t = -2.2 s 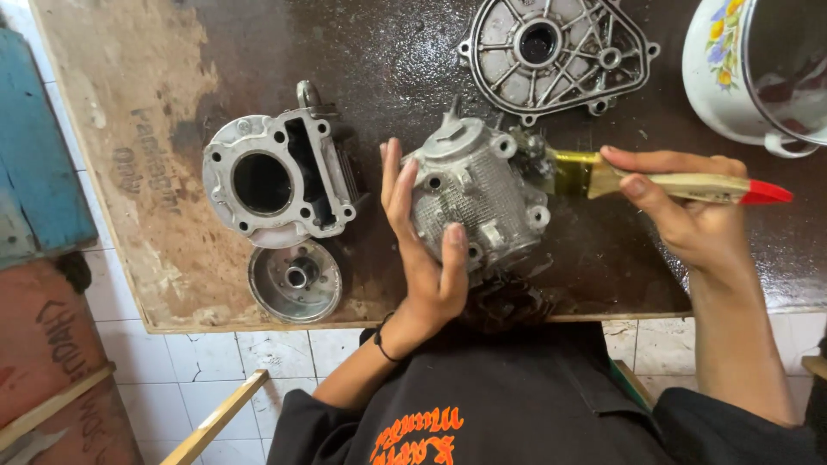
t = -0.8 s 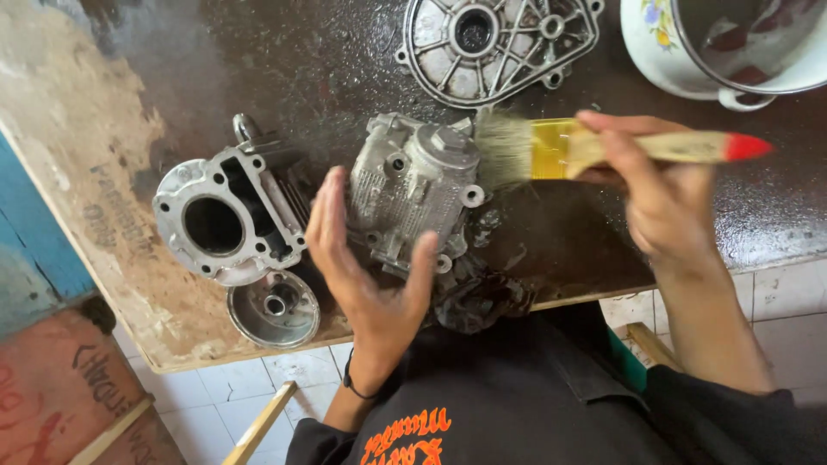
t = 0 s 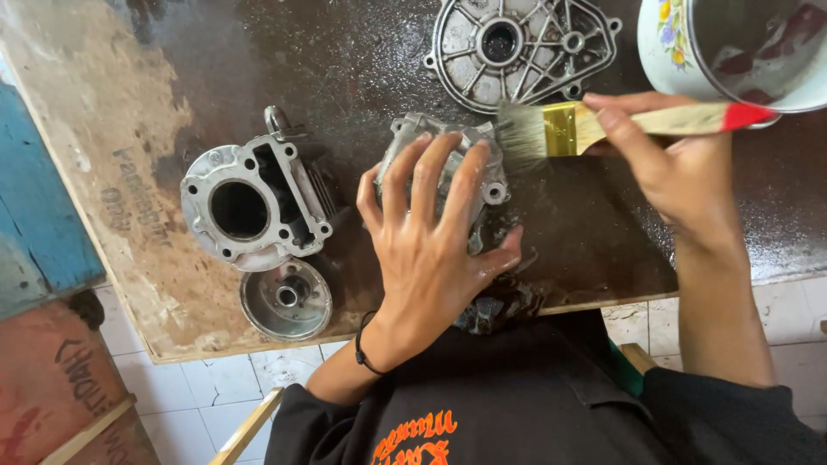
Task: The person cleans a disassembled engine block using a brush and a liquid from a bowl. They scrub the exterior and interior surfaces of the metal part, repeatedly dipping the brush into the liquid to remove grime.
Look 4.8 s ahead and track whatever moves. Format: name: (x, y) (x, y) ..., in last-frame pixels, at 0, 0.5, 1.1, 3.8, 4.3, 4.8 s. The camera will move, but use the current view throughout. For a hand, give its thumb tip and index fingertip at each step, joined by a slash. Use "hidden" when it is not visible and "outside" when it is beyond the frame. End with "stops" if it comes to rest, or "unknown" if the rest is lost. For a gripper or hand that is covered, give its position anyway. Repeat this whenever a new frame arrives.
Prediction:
wooden paintbrush with red tip: (620, 125) (645, 97) (609, 114) hidden outside (812, 56)
gray engine cylinder head with textured cover: (442, 185) (443, 187) (440, 196) (442, 204) stops
left hand: (509, 226)/(484, 146) (516, 233)/(467, 135) (467, 212)/(407, 150) (448, 214)/(386, 163) stops
right hand: (613, 114)/(610, 105) (625, 89)/(623, 87) (596, 115)/(590, 105) unknown

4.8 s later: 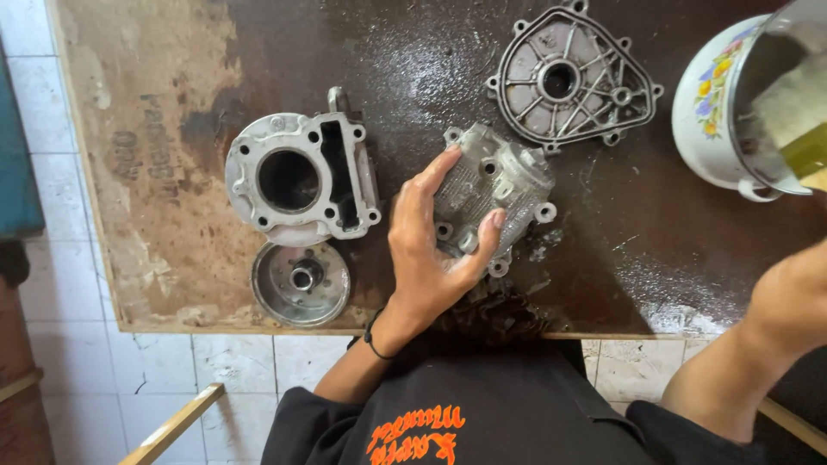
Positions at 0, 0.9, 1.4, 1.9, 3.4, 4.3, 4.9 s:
wooden paintbrush with red tip: (804, 139) (644, 176) (657, 159) (670, 170) (640, 280) (665, 272) (638, 271)
gray engine cylinder head with textured cover: (491, 200) (497, 218) (500, 216) stops
left hand: (495, 213)/(450, 150) (500, 235)/(459, 150) (501, 240)/(466, 155) (500, 240)/(465, 156) (494, 235)/(465, 160) stops
right hand: (818, 234)/(806, 207) (622, 185)/(614, 176) (635, 164)/(633, 174) (647, 145)/(629, 165) (632, 263)/(615, 249) (671, 256)/(647, 251) (648, 256)/(622, 254)

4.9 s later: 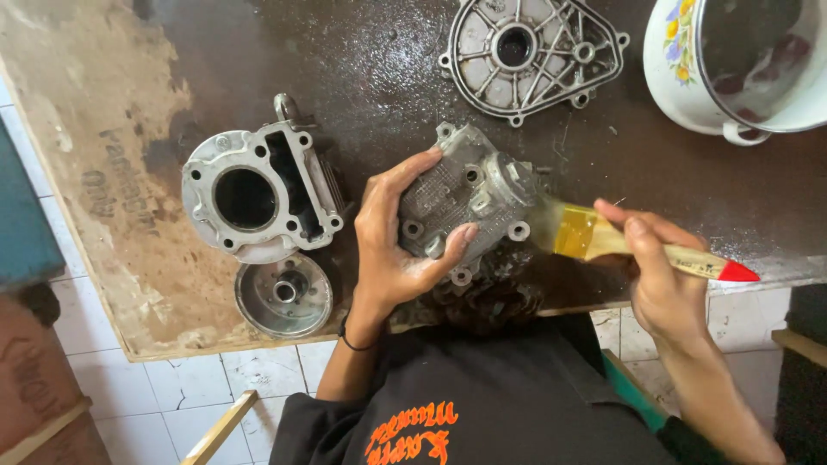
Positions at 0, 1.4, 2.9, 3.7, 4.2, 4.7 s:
wooden paintbrush with red tip: (633, 243) (658, 188) (682, 190) (638, 289) (610, 352) (656, 300)
gray engine cylinder head with textured cover: (468, 204) (464, 201) (467, 201) (466, 210) (468, 210) (475, 179)
left hand: (471, 226)/(429, 155) (472, 230)/(429, 159) (472, 231)/(428, 159) (491, 289)/(407, 193) (480, 279)/(392, 187) (483, 223)/(405, 126)
right hand: (642, 227)/(614, 227) (672, 181)/(641, 185) (690, 180)/(657, 175) (640, 264)/(618, 253) (598, 340)/(589, 314) (665, 298)/(658, 263)

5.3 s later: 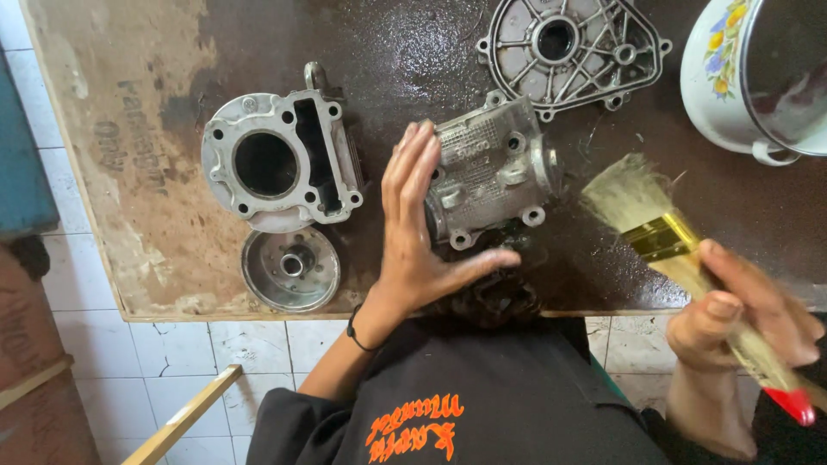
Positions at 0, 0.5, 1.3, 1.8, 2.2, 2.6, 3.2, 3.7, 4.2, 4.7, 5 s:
wooden paintbrush with red tip: (698, 287) (532, 329) (601, 291) (642, 304) (597, 315) (618, 314) (645, 307) (634, 304) (652, 270) (666, 243) (674, 229)
gray engine cylinder head with textured cover: (491, 172) (486, 168) (481, 178) (466, 206) (466, 206) (466, 206) (466, 206) (466, 206) (466, 206) (466, 206) (472, 188)
left hand: (508, 238)/(431, 147) (488, 225)/(418, 150) (465, 243)/(410, 168) (463, 324)/(490, 303) (468, 346)/(481, 335) (470, 310)/(481, 296) (470, 350)/(478, 340) (460, 298)/(476, 280) (450, 313)/(468, 295) (477, 269)/(440, 216) (477, 243)/(447, 184)
right hand: (715, 289)/(708, 249) (524, 328)/(522, 300) (591, 299)/(585, 265) (610, 306)/(601, 265) (581, 301)/(576, 273) (603, 313)/(599, 277) (624, 278)/(609, 234) (597, 302)/(599, 247) unknown

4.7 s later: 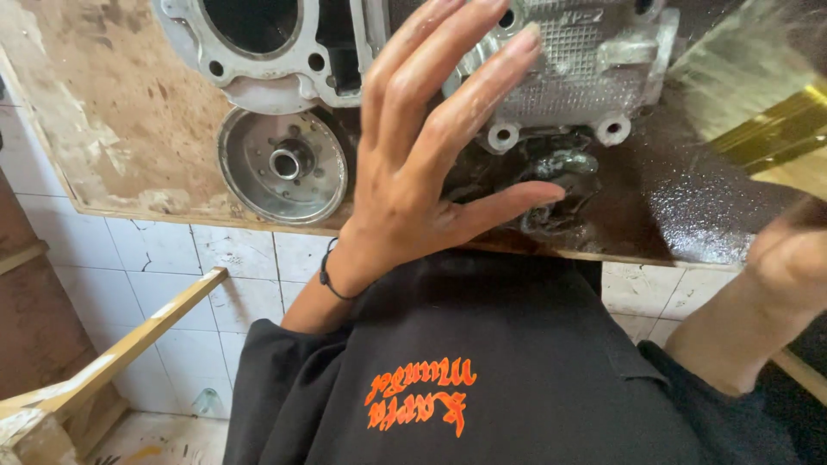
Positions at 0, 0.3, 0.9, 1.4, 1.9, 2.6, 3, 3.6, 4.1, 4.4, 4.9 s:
wooden paintbrush with red tip: (774, 171) (780, 157) (748, 280) (733, 260) outside (737, 143) outside (631, 126) (577, 53) (601, 81) (790, 133)
gray engine cylinder head with textured cover: (562, 67) (554, 45) (580, 39) (555, 59) (589, 31) outside outside outside outside outside outside
left hand: (532, 177)/(507, 74) (530, 146)/(516, 34) (517, 161)/(482, 37) (524, 136)/outside (567, 141)/outside outside outside outside outside outside outside

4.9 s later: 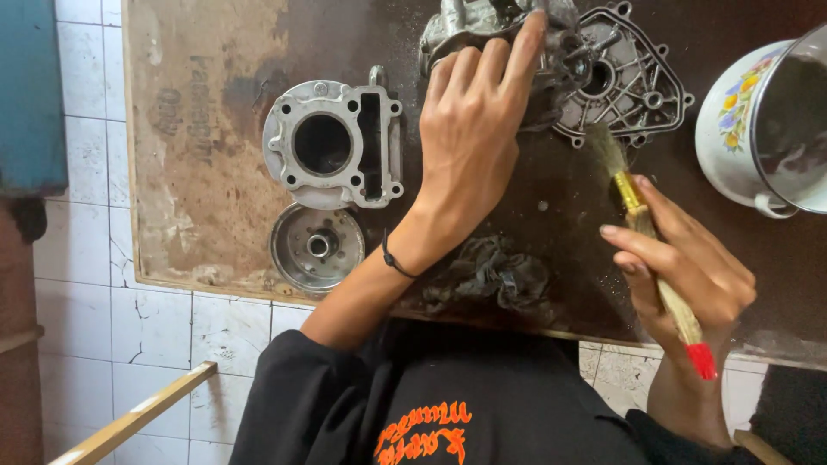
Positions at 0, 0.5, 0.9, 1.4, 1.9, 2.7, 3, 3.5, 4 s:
wooden paintbrush with red tip: (650, 245) (687, 256) (742, 233) (727, 227) (608, 274) (734, 184) (713, 198) (697, 254) (705, 244)
gray engine cylinder head with textured cover: (504, 58) (506, 73) (533, 203) (531, 209) (528, 210) (540, 210) (544, 211) (528, 204) (528, 207)
left hand: (479, 98)/(531, 14) (510, 114)/(546, 63) (535, 271)/(564, 255) (525, 274)/(482, 165) (528, 272)/(495, 151) (542, 278)/(528, 170) (545, 272)/(526, 167) (579, 266)/(587, 212) (568, 276)/(592, 238)
right hand: (603, 251)/(605, 226) (659, 260)/(656, 235) (791, 291)/(754, 249) (795, 258)/(751, 241) (550, 306)/(559, 245) (789, 173)/(743, 211) (777, 185)/(728, 208) (742, 249)/(702, 264) (768, 223)/(723, 232)

